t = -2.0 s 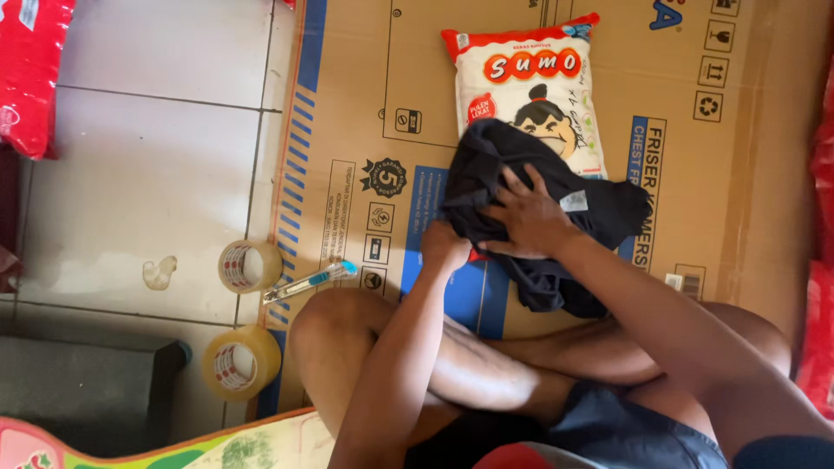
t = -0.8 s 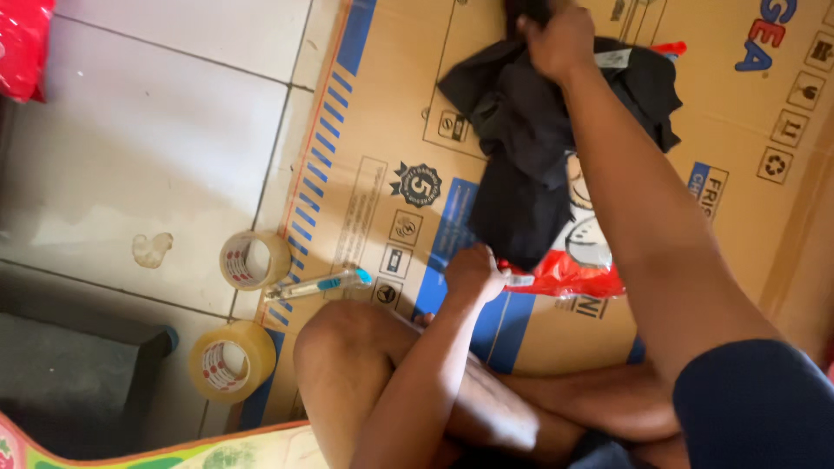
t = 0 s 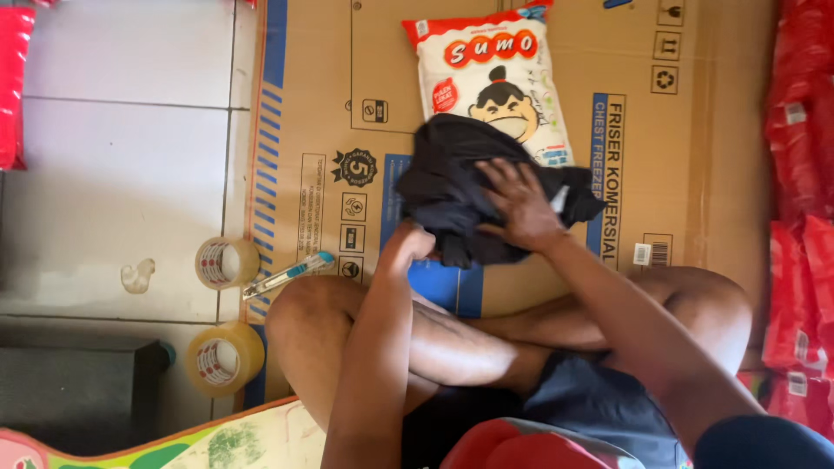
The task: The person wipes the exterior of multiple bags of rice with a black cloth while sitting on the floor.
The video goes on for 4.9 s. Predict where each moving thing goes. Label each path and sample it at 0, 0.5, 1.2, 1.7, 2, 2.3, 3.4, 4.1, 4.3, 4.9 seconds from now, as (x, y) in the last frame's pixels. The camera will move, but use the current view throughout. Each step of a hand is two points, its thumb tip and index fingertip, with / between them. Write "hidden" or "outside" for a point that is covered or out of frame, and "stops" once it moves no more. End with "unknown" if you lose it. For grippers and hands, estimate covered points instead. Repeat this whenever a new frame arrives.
black cloth: (482, 189) (522, 208) (549, 211) (515, 201) (521, 109) (493, 88) (503, 66) (525, 176) (458, 206) (512, 193)
red and white Sumo rice bag: (495, 117) (485, 121) (483, 121) (491, 115) (479, 128) (481, 126) (485, 126) (482, 123) (486, 119) (493, 115)
left hand: (429, 239)/(424, 240) (420, 233)/(420, 234) (416, 233)/(414, 232) (419, 206)/(410, 204) (434, 204)/(416, 197) (434, 204)/(417, 198) (439, 205)/(419, 201) (421, 204)/(418, 192) (403, 202)/(399, 193) (433, 200)/(426, 195)
right hand: (478, 231)/(477, 192) (497, 224)/(509, 183) (588, 217)/(594, 216) (473, 218)/(490, 187) (491, 67)/(525, 46) (429, 64)/(436, 28) (466, 7)/(486, 15) (498, 190)/(553, 166) (432, 212)/(446, 169) (514, 220)/(548, 179)

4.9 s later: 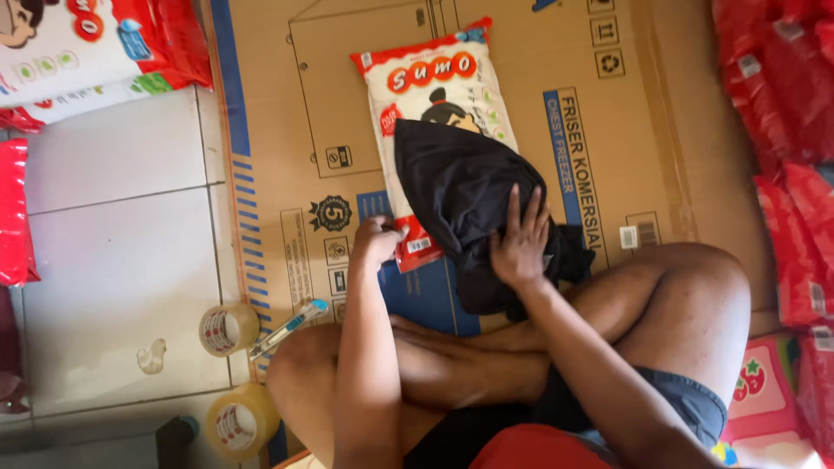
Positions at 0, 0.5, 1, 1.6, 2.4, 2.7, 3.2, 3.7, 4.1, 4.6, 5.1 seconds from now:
black cloth: (482, 208) (453, 168) (455, 112) (512, 203) (404, 139) (424, 232) (453, 223) (414, 123) (410, 116) (437, 117) (446, 116)
left hand: (407, 232)/(402, 227) (396, 238)/(399, 235) (411, 236)/(403, 235) (412, 238)/(403, 236) (370, 246)/(373, 243) (346, 212)/(335, 219) (381, 197)/(365, 201) (411, 197)/(381, 192) (428, 204)/(376, 179) (430, 204)/(372, 185) (431, 205)/(379, 190)
right hand: (491, 234)/(513, 189) (402, 174)/(406, 106) (417, 48)/(445, 40) (495, 207)/(521, 187) (371, 149)/(362, 112) (410, 257)/(390, 227) (428, 254)/(454, 198) (361, 118)/(363, 56) (357, 92)/(371, 46) (417, 49)/(443, 36) (470, 22)/(499, 47)

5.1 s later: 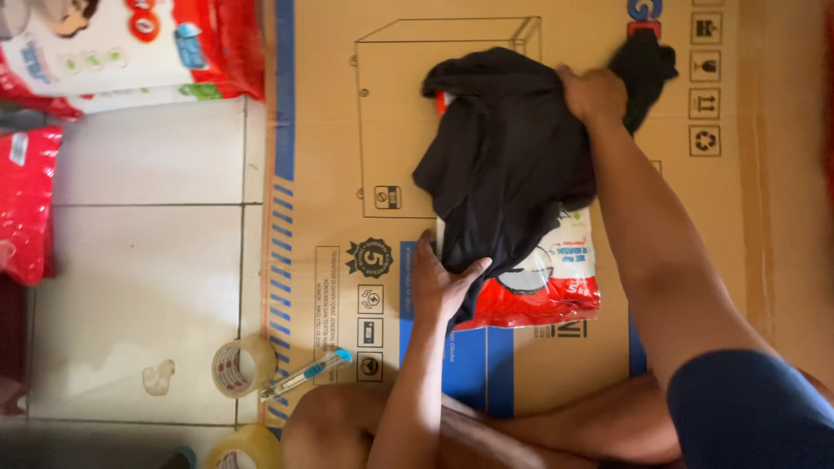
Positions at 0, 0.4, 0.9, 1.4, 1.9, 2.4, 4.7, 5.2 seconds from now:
black cloth: (508, 156) (518, 164) (525, 172) (541, 250) (498, 123) (589, 132) hidden hidden
red and white Sumo rice bag: (519, 208) (516, 209) (511, 202) (509, 197) (507, 211) (510, 203) (661, 172) (661, 172)
red and white Sumo rice bag: (104, 36) (104, 36) (104, 36) (104, 36) (104, 36) (104, 36) outside (116, 17)
left hand: (486, 261)/(428, 232) (493, 261)/(430, 225) (497, 255)/(436, 228) (484, 244)/(433, 232) (475, 239)/(453, 230) (467, 233)/(456, 237) (162, 28)/(202, 64) (207, 72)/(221, 90)
right hand: (557, 63)/(580, 92) (586, 110)/(590, 126) (581, 193)/(589, 208) (521, 302)/(522, 269) (438, 130)/(482, 80) (571, 219)/(571, 195) unknown

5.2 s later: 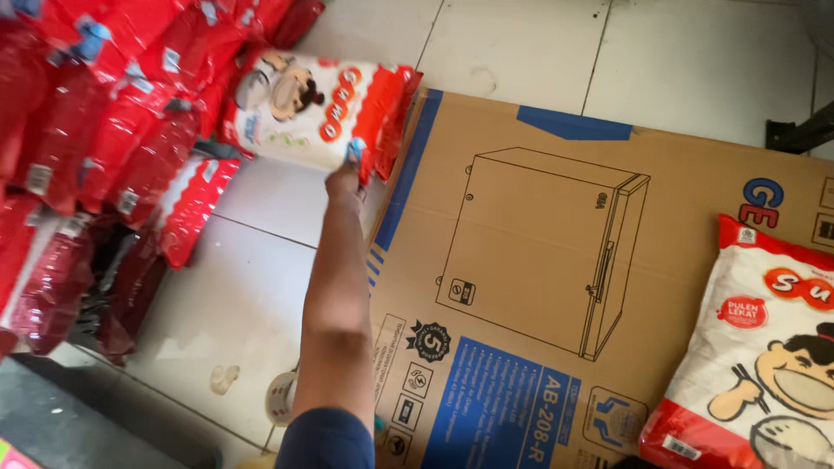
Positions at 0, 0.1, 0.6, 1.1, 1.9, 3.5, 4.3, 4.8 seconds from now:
black cloth: hidden hidden outside outside outside (639, 215) (526, 226) (593, 435)
red and white Sumo rice bag: (313, 111) (319, 118) (427, 278) (531, 355) (559, 416) (552, 402) (549, 403) (542, 396)
left hand: (354, 150)/(358, 164) (362, 165)/(367, 176) (489, 325)/(479, 314) (727, 409)/(721, 414) (528, 423)/(465, 403) (473, 398)/(458, 388) stops

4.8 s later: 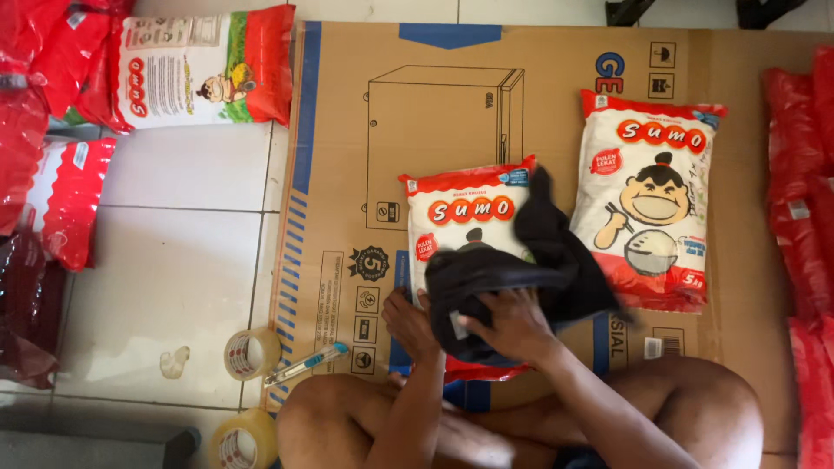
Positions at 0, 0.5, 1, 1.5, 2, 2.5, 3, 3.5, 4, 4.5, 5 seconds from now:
black cloth: (515, 280) (505, 201) (515, 184) (534, 295) (535, 245) (491, 269) (529, 270) (578, 272) (480, 271) (485, 237) (472, 228)
red and white Sumo rice bag: (472, 267) (471, 269) (481, 275) (474, 264) (475, 215) (475, 210) (477, 205) (474, 209) (467, 217) (458, 216) (456, 210)
left hand: (420, 292)/(403, 289) (420, 291)/(404, 288) (418, 293)/(402, 289) (424, 286)/(412, 287) (443, 223)/(420, 224) (416, 310)/(410, 299) (413, 306)/(410, 297) (419, 311)/(410, 299) (413, 318)/(408, 310) (412, 308)/(407, 313) (414, 311)/(409, 314)
right hand: (460, 315)/(482, 300) (426, 190)/(450, 176) (470, 178)/(488, 162) (513, 299)/(534, 281) (517, 239)/(538, 228) (440, 299)/(456, 270) (508, 297)/(510, 282) (582, 291)/(586, 284) (435, 303)/(428, 274) (440, 227)/(435, 208) (423, 243)/(418, 210)

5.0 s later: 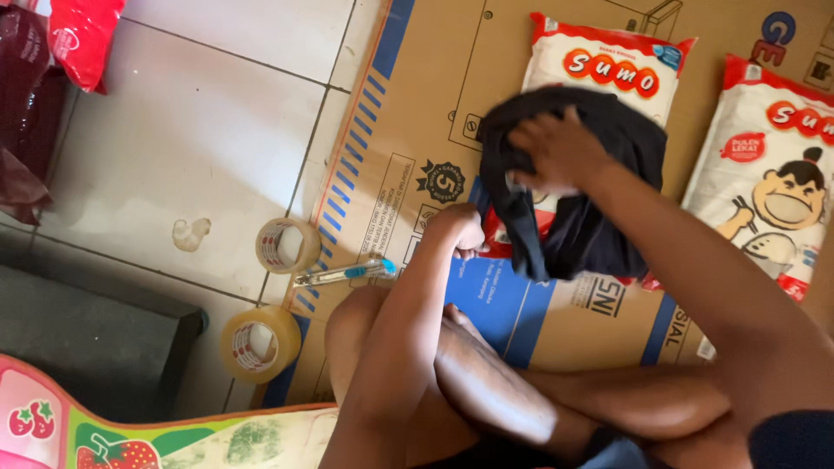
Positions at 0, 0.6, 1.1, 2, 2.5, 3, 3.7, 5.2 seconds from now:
black cloth: (573, 176) (600, 117) (583, 210) (581, 196) (582, 271) (576, 287) (630, 292) (600, 159)
left hand: (483, 250)/(477, 252) (486, 248)/(477, 249) (485, 250)/(475, 259) (481, 243)/(476, 254) (475, 253)/(470, 246) (475, 253)/(472, 244) (481, 255)/(473, 249) (523, 241)/(502, 191)
right hand: (511, 178)/(513, 139) (611, 93)/(657, 54) (528, 242)/(526, 211) (527, 188)/(533, 149) (531, 273)/(526, 269) (508, 288)/(500, 261) (590, 286)/(598, 254) (549, 113)/(564, 66)

